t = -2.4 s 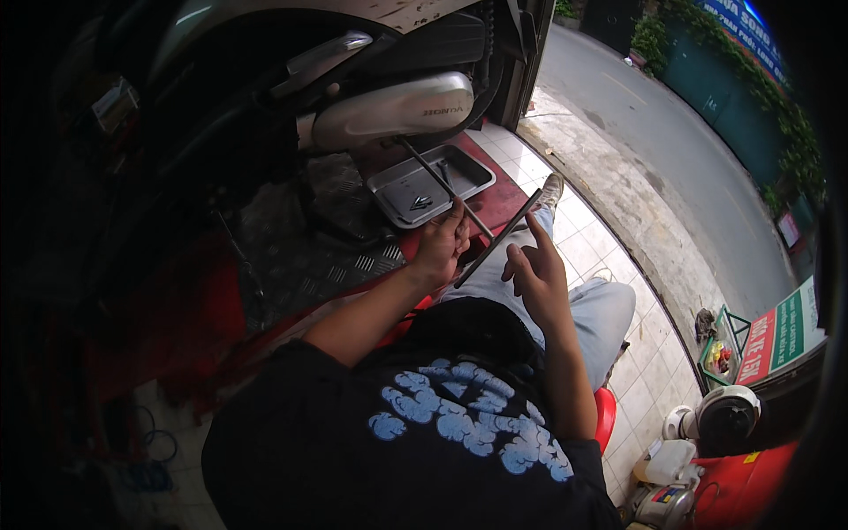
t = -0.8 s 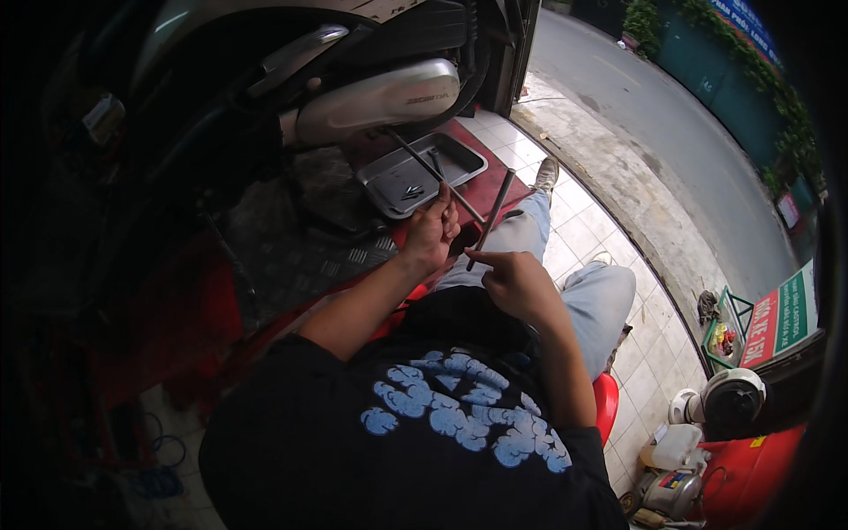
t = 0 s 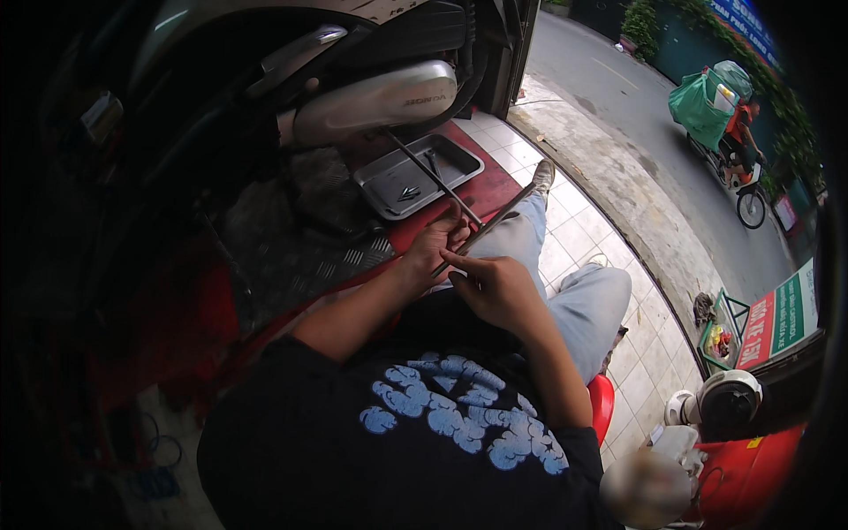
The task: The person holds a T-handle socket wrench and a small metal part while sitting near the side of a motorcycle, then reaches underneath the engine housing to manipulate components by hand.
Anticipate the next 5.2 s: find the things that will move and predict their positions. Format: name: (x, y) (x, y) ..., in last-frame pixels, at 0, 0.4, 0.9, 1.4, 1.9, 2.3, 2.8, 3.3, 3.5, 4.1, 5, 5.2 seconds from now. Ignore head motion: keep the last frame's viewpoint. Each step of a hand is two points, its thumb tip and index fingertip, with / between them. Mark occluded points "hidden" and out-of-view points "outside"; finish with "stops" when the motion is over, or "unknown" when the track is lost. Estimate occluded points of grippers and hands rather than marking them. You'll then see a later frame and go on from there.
T-handle socket wrench: (462, 207) (465, 204) (464, 202) (463, 203) (459, 206) (479, 211) (497, 220) (499, 219) (501, 216) (415, 176) (340, 176) (344, 169)
small metal bolt: hidden hidden hidden hidden hidden hidden (386, 137) (404, 147) (410, 191) hidden hidden hidden
left hand: (452, 203)/(464, 212) (452, 199)/(463, 202) (442, 190)/(451, 195) (435, 184)/(447, 189) (426, 180)/(440, 182) (432, 183)/(442, 190) (377, 133)/(387, 136) (401, 148)/(403, 156) (415, 183)/(406, 187) (357, 148)/(390, 145) (318, 170)/(352, 177) (325, 166)/(355, 175)
right hand: (466, 273)/(450, 245) (508, 242)/(499, 226) (497, 247)/(492, 211) (486, 271)/(475, 230) (485, 248)/(493, 215) (503, 218)/(488, 215) (534, 221)/(513, 222) (533, 222)/(515, 229) (536, 223)/(518, 230) (448, 193)/(430, 190) (345, 203)/(340, 206) (359, 185)/(352, 214)

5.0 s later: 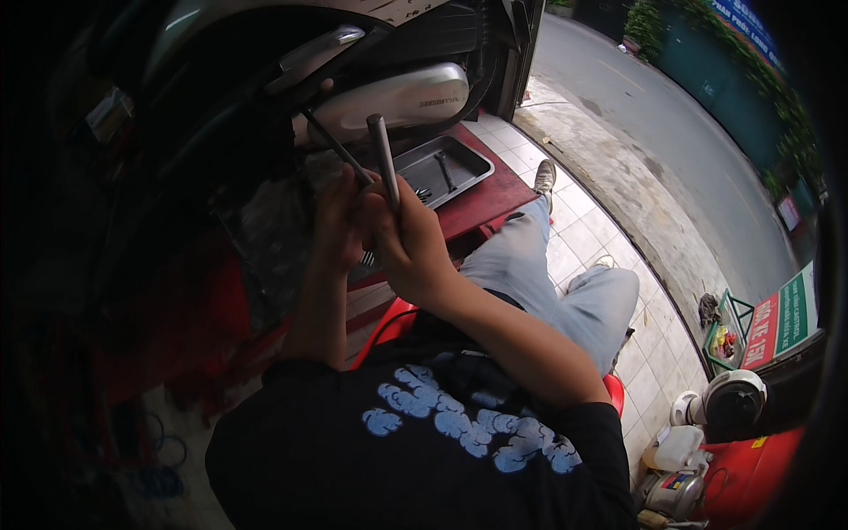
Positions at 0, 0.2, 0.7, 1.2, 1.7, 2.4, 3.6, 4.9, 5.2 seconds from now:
T-handle socket wrench: (360, 172) (364, 166) (360, 171) (349, 157) (368, 186) (344, 186) (352, 197) (365, 217) (373, 228)
left hand: (336, 167)/(370, 174) (343, 163)/(373, 173) (353, 188)/(378, 181) (365, 194)/(389, 187) (350, 181)/(382, 177) (323, 175)/(347, 172) (330, 193)/(369, 181) (355, 224)/(376, 192) (368, 211)/(379, 183)
right hand: (367, 199)/(361, 202) (381, 181)/(374, 210) (364, 214)/(360, 187) (364, 260)/(374, 159) (355, 263)/(315, 219) (384, 276)/(409, 186) (396, 306)/(399, 233) (430, 334)/(427, 310) (406, 317)/(440, 211)

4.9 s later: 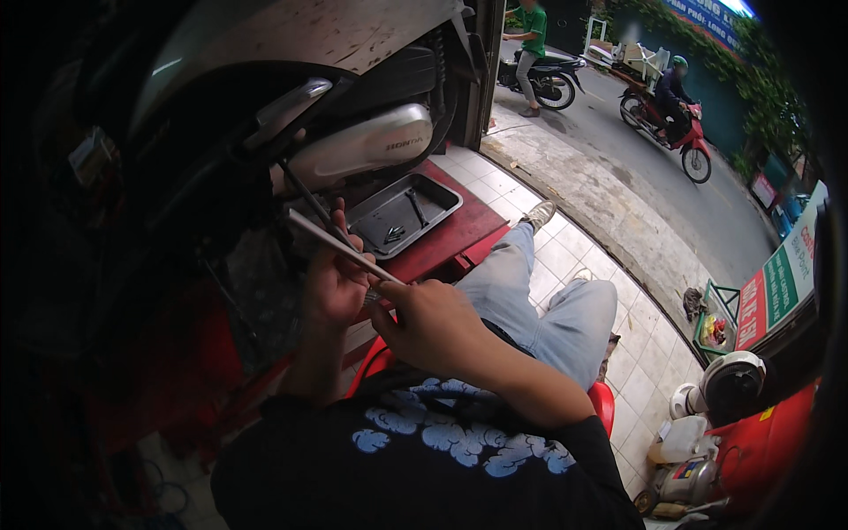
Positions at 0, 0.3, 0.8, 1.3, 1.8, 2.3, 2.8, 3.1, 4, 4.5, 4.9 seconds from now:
T-handle socket wrench: (326, 220) (331, 225) (325, 206) (334, 210) (325, 196) (326, 205) (326, 208) (321, 211) (331, 206) (331, 214) (334, 214)
left hand: (319, 229)/(337, 204) (329, 217)/(339, 198) (309, 202)/(325, 185) (315, 205)/(332, 189) (319, 209)/(329, 191) (311, 203)/(324, 187) (311, 201)/(316, 185) (303, 201)/(313, 186) (308, 196)/(319, 185) (304, 192)/(317, 182) (307, 195)/(311, 184)
right hand: (382, 313)/(381, 295) (355, 288)/(374, 199) (344, 290)/(342, 250) (361, 209)/(371, 203) (325, 241)/(309, 186) (344, 245)/(360, 181) (345, 255)/(362, 196) (348, 289)/(365, 248) (322, 302)/(322, 233) (322, 305)/(338, 245) (319, 313)/(324, 232)

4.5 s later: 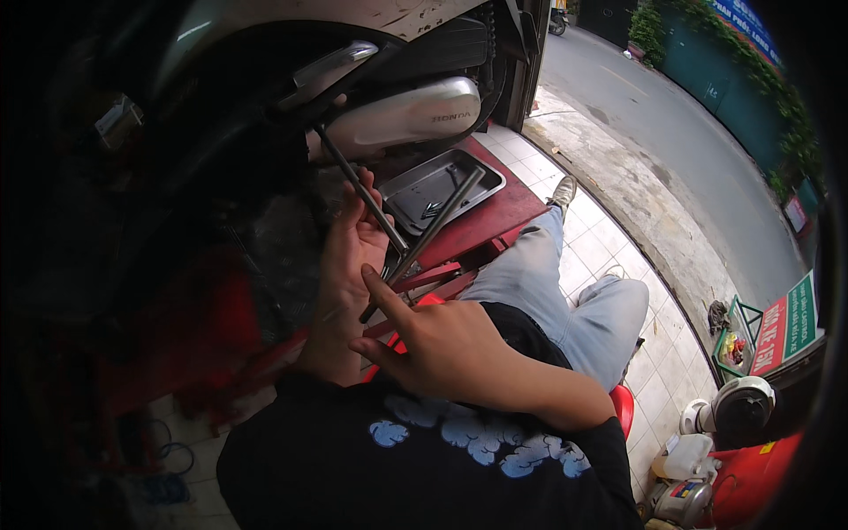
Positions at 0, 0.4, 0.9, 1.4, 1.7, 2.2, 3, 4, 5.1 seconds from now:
T-handle socket wrench: (382, 220) (386, 222) (380, 222) (393, 225) (397, 220) (418, 217) (484, 211) (522, 219) (493, 229)
small metal bolt: hidden hidden hidden hidden hidden hidden (312, 129) (426, 207) hidden
left hand: (347, 190)/(362, 175) (350, 192)/(354, 176) (346, 187)/(352, 173) (347, 186)/(360, 173) (351, 183)/(362, 171) (357, 177)/(369, 167) (324, 120)/(324, 129) (429, 205)/(421, 203) (402, 195)/(401, 185)
right hand: (374, 334)/(393, 262) (374, 348)/(381, 253) (372, 344)/(394, 275) (397, 328)/(422, 275) (394, 315)/(404, 228) (438, 280)/(467, 259) (510, 239)/(492, 216) (541, 222)/(527, 216) (506, 230)/(493, 227)

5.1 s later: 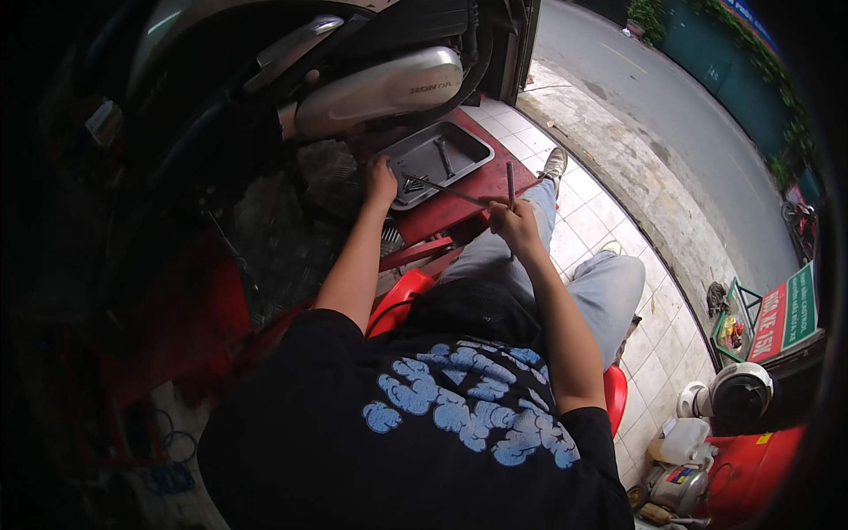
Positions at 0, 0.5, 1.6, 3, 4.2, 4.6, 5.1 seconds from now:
T-handle socket wrench: (480, 201) (482, 200) (471, 197) (467, 204) (465, 207) (470, 204) (496, 192)
left hand: (388, 168)/(387, 158) (384, 169)/(388, 161) (367, 161)/(368, 159) (392, 173)/(397, 165) (383, 174)/(393, 165) (385, 174)/(395, 165) (406, 177)/(410, 169)
right hand: (492, 202)/(480, 199) (500, 201)/(488, 200) (485, 202)/(476, 201) (483, 208)/(475, 208) (482, 205)/(472, 207) (482, 197)/(471, 200) (511, 197)/(499, 193)

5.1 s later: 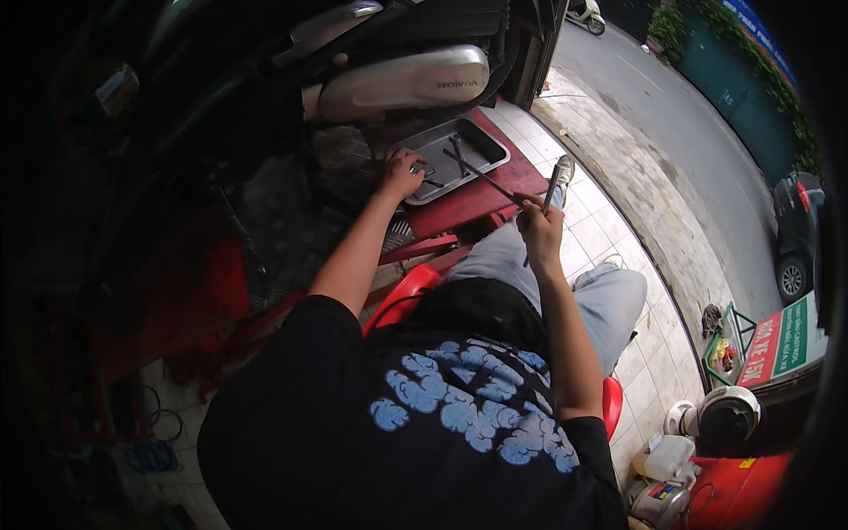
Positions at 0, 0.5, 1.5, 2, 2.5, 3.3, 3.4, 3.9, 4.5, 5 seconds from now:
T-handle socket wrench: (510, 195) (501, 197) (505, 199) (494, 202) (494, 200) (510, 201) (509, 202) (528, 195) (523, 195) (531, 190)
dark metal bolt: hidden (427, 181) (365, 136) (308, 95) (308, 96) (319, 95) (320, 98) (373, 114) (409, 178) hidden
left hand: (419, 171)/(422, 164) (429, 188)/(432, 181) (377, 129)/(376, 127) (311, 96)/(308, 87) (310, 90)/(308, 87) (327, 94)/(311, 86) (331, 93)/(312, 86) (386, 114)/(377, 108) (410, 174)/(414, 173) (383, 92)/(377, 86)
right hand: (525, 201)/(513, 196) (519, 202)/(507, 196) (523, 202)/(510, 197) (512, 202)/(497, 199) (512, 204)/(498, 199) (536, 211)/(516, 197) (536, 211)/(515, 199) (551, 207)/(532, 194) stops

